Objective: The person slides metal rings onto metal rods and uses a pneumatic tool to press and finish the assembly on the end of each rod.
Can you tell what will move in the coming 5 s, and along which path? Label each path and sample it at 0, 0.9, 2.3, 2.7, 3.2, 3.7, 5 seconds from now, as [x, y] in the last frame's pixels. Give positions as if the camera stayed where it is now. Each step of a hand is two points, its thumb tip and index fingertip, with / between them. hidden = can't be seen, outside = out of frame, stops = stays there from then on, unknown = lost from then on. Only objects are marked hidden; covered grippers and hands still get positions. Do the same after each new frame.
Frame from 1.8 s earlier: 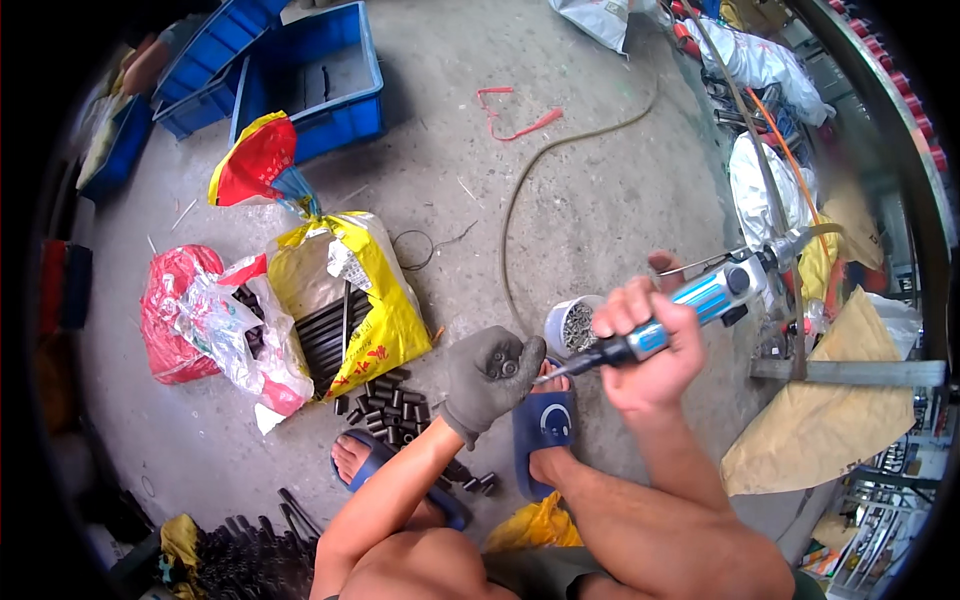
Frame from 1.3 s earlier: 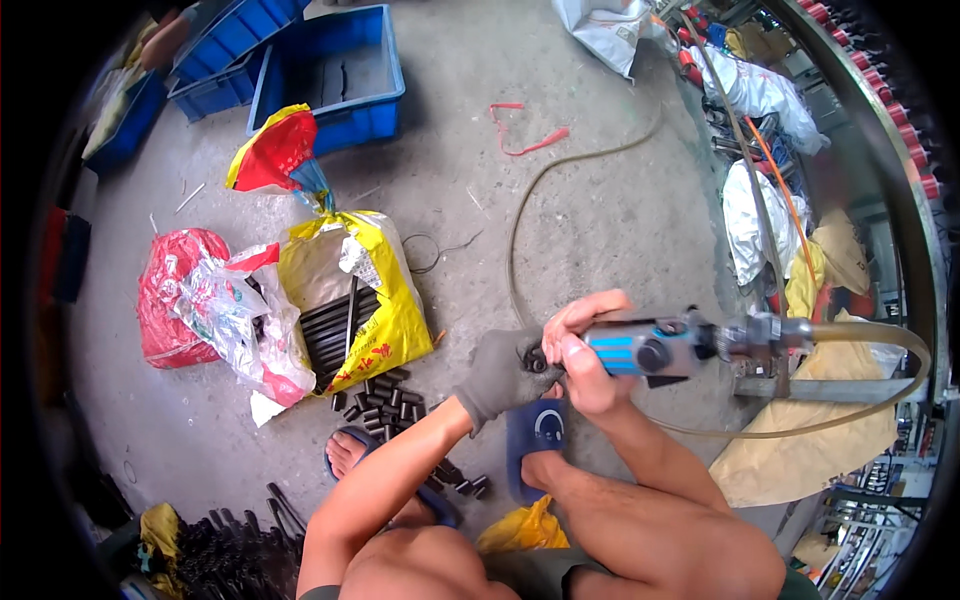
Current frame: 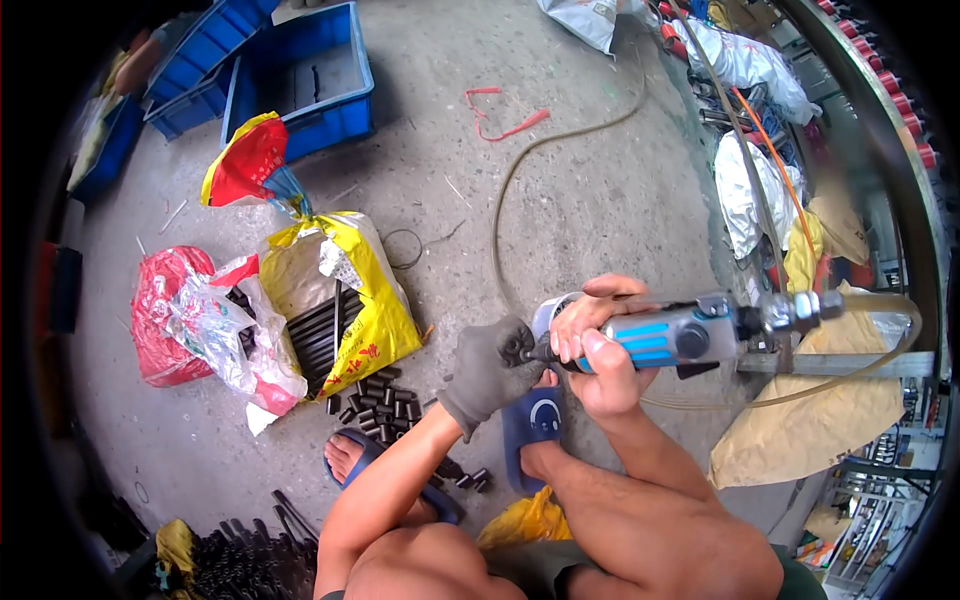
blue and silver pneumatic tool: [657, 336] [643, 415] [674, 360] [659, 227] [653, 292] [675, 372] [646, 370]
bunch of black metal rods: [519, 349] [501, 380] [502, 372] [436, 384] outside hidden hidden
left hand: [552, 368]/[521, 350] [542, 392]/[517, 372] [562, 375]/[548, 356] [514, 352]/[493, 346] [200, 598]/outside [187, 571]/[195, 587] [352, 289]/[343, 284]
right hand: [592, 345]/[600, 292] [548, 407]/[570, 365] [582, 347]/[589, 306] [498, 380]/[501, 344] [398, 535]/[382, 520] [455, 544]/[434, 517] [473, 496]/[461, 488]

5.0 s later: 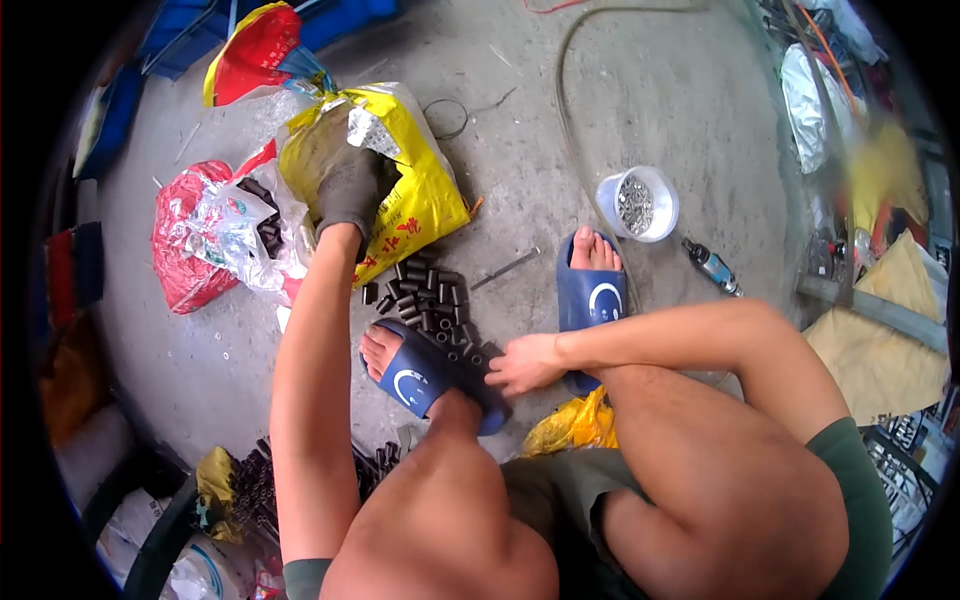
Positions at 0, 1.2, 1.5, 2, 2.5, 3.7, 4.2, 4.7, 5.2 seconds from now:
bunch of black metal rods: [365, 202] [510, 227] [526, 239] [534, 239] [534, 240] [517, 200] [526, 228] [497, 234] [515, 209]
short black metal ring: hidden [579, 259] [588, 221] [573, 225] [572, 225] [551, 178] hidden hidden hidden
short black metal ring: hidden [605, 262] [630, 239] [622, 235] [635, 203] [531, 189] hidden hidden hidden
left hand: [388, 169]/[377, 166] [528, 226]/[535, 207] [539, 240]/[547, 212] [548, 242]/[550, 218] [540, 240]/[554, 208] [529, 220]/[532, 193] [535, 237]/[541, 212] [509, 227]/[510, 221] [564, 211]/[535, 140]
right hand: [520, 395]/[508, 386] [574, 285]/[572, 249] [584, 243]/[585, 208] [579, 229]/[581, 212] [622, 208]/[617, 190] [543, 294]/[546, 273] [541, 227]/[532, 198] [514, 230]/[516, 202] [605, 190]/[612, 171]

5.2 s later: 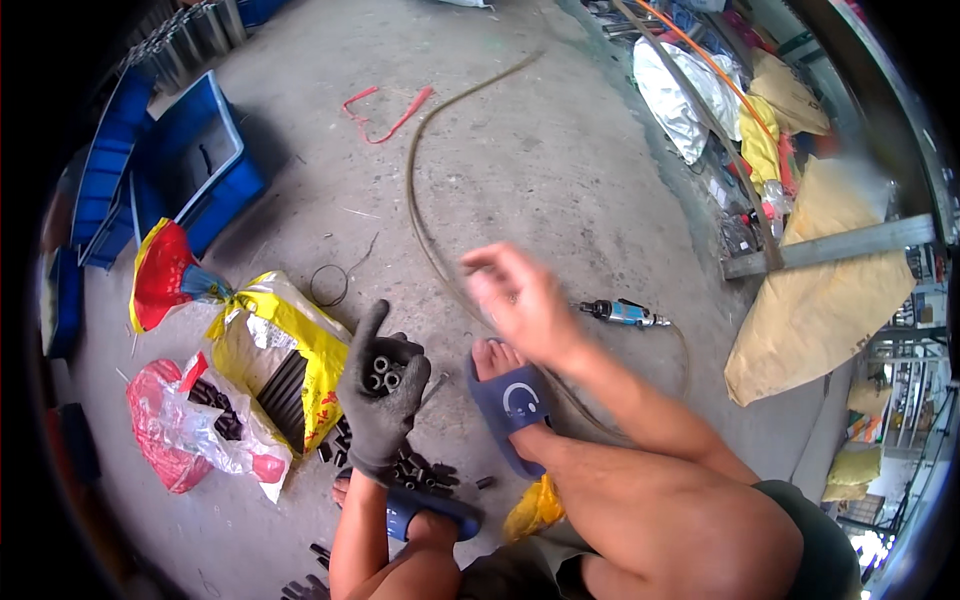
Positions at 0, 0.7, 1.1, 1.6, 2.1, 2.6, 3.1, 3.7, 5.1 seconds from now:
blue and silver pneumatic tool: [622, 312] [622, 312] [622, 312] [622, 312] [622, 312] [622, 312] [636, 308] [624, 293] [511, 325]
bunch of black metal rods: [384, 375] [408, 369] [442, 363] [441, 368] [434, 361] [433, 349] [403, 375] [410, 378] [462, 343]
small silver screws: hidden [514, 292] [476, 332] [439, 357] [442, 350] hidden hidden hidden hidden
left hand: [425, 359]/[380, 306] [447, 346]/[430, 348] [474, 354]/[451, 318] [469, 362]/[451, 328] [465, 358]/[440, 326] [451, 353]/[453, 325] [442, 359]/[408, 336] [432, 349]/[419, 365] [494, 341]/[477, 329]
right hand: [461, 317]/[462, 296] [523, 307]/[521, 300] [486, 337]/[478, 327] [449, 366]/[441, 360] [449, 356]/[446, 343] [411, 392]/[393, 384] [608, 283]/[594, 300] [639, 275]/[620, 289] [442, 332]/[444, 296]

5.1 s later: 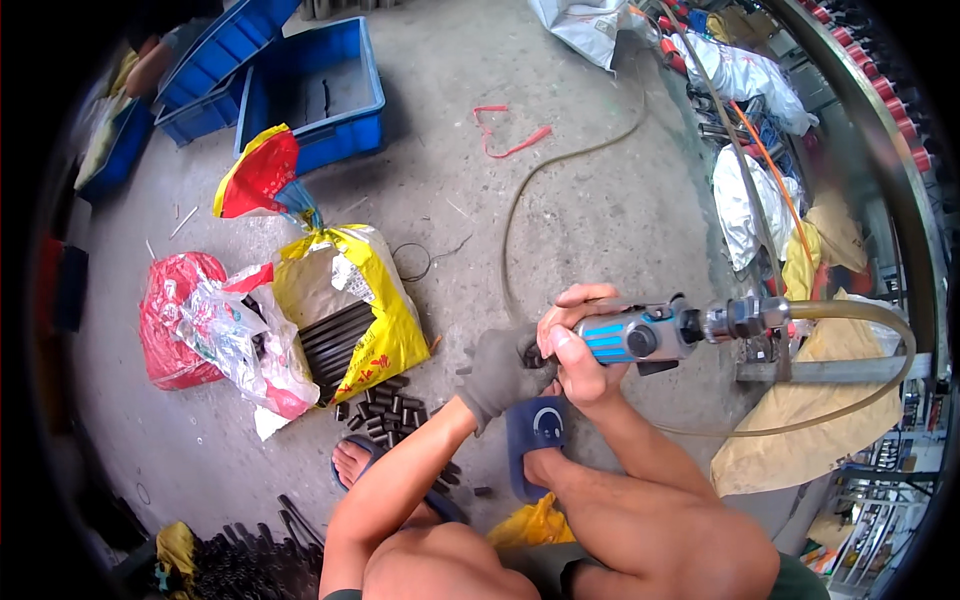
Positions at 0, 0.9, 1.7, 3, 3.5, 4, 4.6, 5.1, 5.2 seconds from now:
blue and silver pneumatic tool: [633, 337] [659, 343] [599, 365] [599, 346] [663, 353] [632, 376] stops
bunch of black metal rods: [531, 354] [524, 358] [481, 367] hidden [465, 394] [473, 395] [475, 423] [419, 374] [396, 372]
black metal rod with end sleeve: hidden hidden hidden hidden hidden hidden hidden [507, 347] [558, 322]
left hand: [561, 361]/[548, 347] [551, 364]/[530, 359] [523, 376]/[503, 359] [536, 367]/[530, 347] [503, 389]/[489, 382] [505, 390]/[491, 381] [517, 444]/[490, 403] [471, 373]/[446, 359] [436, 353]/[427, 358]
right hand: [558, 331]/[568, 305] [581, 348]/[588, 314] [527, 388]/[517, 345] [554, 384]/[551, 336] [676, 335]/[661, 326] [641, 361]/[613, 369] [449, 372]/[450, 390] [523, 318]/[519, 332] [573, 302]/[562, 311]

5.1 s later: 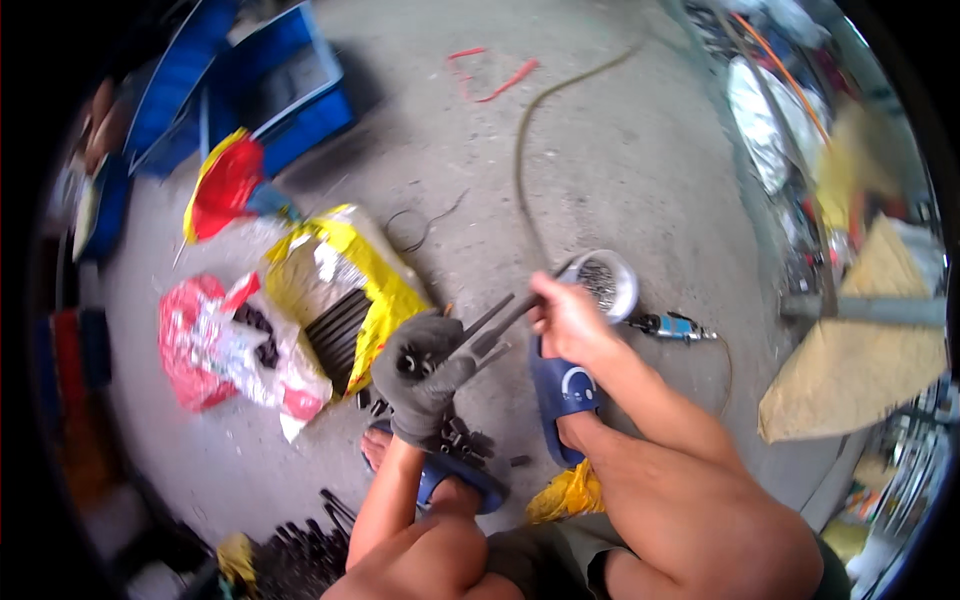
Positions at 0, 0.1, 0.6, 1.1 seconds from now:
bunch of black metal rods: [418, 361] [397, 361] [426, 361] [458, 335]
black metal rod with end sleeve: [522, 309] [573, 276] [537, 282] [538, 288]
left hand: [475, 353]/[447, 339] [437, 334]/[428, 340] [467, 332]/[444, 337] [473, 313]/[463, 291]
right hand: [536, 275]/[534, 291] [586, 251]/[576, 263] [533, 280]/[535, 276] [533, 282]/[532, 279]

